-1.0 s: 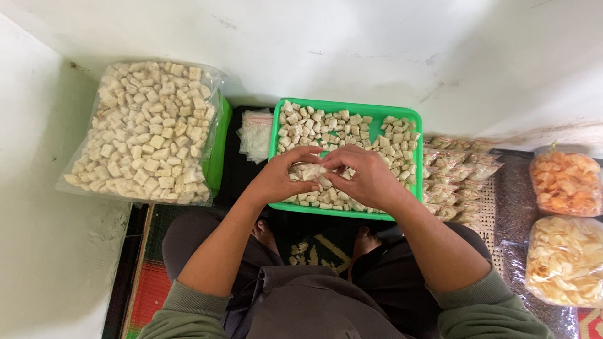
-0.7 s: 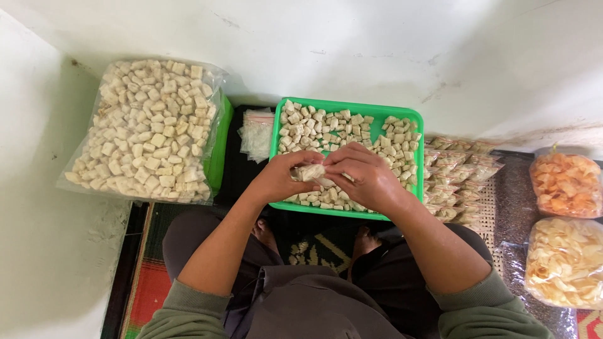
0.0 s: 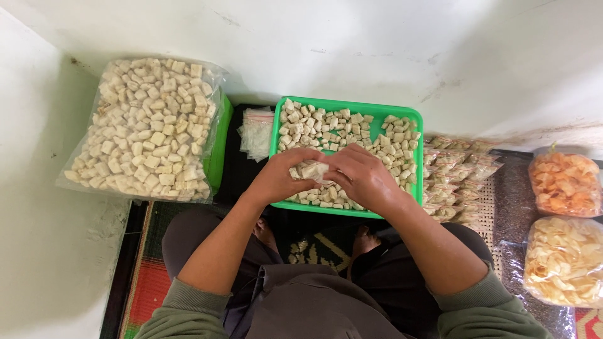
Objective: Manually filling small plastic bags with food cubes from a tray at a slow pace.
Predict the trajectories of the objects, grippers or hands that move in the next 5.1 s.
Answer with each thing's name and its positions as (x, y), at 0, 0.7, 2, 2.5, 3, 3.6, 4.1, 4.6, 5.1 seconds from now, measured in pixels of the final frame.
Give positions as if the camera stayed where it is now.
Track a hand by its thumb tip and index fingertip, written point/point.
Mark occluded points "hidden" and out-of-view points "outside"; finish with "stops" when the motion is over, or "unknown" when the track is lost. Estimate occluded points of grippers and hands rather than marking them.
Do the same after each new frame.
small clear zip bag of food cubes: (310, 171) (312, 180) (317, 184) (316, 186) (316, 184) (309, 167) (308, 157) stops
pale food cube: hidden hidden hidden hidden (339, 177) (419, 117) hidden hidden hidden
left hand: (319, 188)/(321, 159) (321, 194)/(328, 164) (321, 202)/(322, 175) (323, 203)/(316, 178) (323, 203)/(319, 176) (327, 187)/(324, 152) (325, 182)/(317, 141) (323, 179)/(315, 140) (324, 175)/(313, 138)
right hand: (322, 172)/(322, 162) (320, 175)/(322, 182) (323, 177)/(322, 181) (325, 177)/(322, 184) (326, 178)/(320, 179) (400, 117)/(400, 110) (415, 119)/(411, 116) (401, 129)/(408, 124) (401, 130)/(404, 127)

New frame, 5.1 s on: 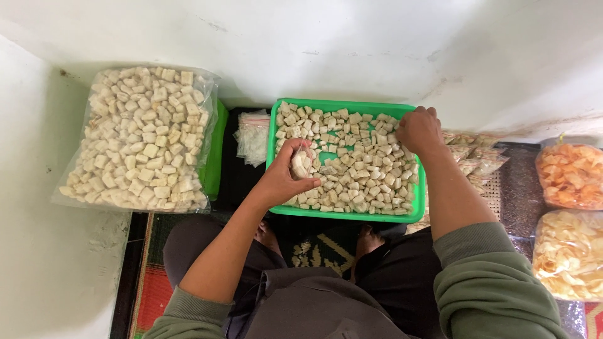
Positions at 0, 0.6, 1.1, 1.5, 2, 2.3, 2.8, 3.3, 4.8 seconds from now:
small clear zip bag of food cubes: (302, 163) (302, 161) (305, 162) (307, 167) (308, 168) (307, 167) (310, 169) (314, 178) (316, 178)
pale food cube: hidden (384, 118) (331, 156) (314, 162) hidden hidden hidden hidden hidden
left hand: (321, 182)/(309, 145) (320, 179)/(307, 142) (322, 177)/(304, 144) (318, 174)/(307, 147) (318, 176)/(306, 151) (320, 177)/(305, 151) (326, 186)/(314, 157) (324, 196)/(326, 166) (315, 171)/(322, 163)
right hand: (399, 131)/(403, 127) (388, 122)/(389, 110) (334, 164)/(337, 154) (318, 170)/(322, 163) (321, 171)/(317, 165) (314, 182)/(313, 169) (322, 179)/(322, 173) (331, 182)/(324, 175) (329, 176)/(325, 175)

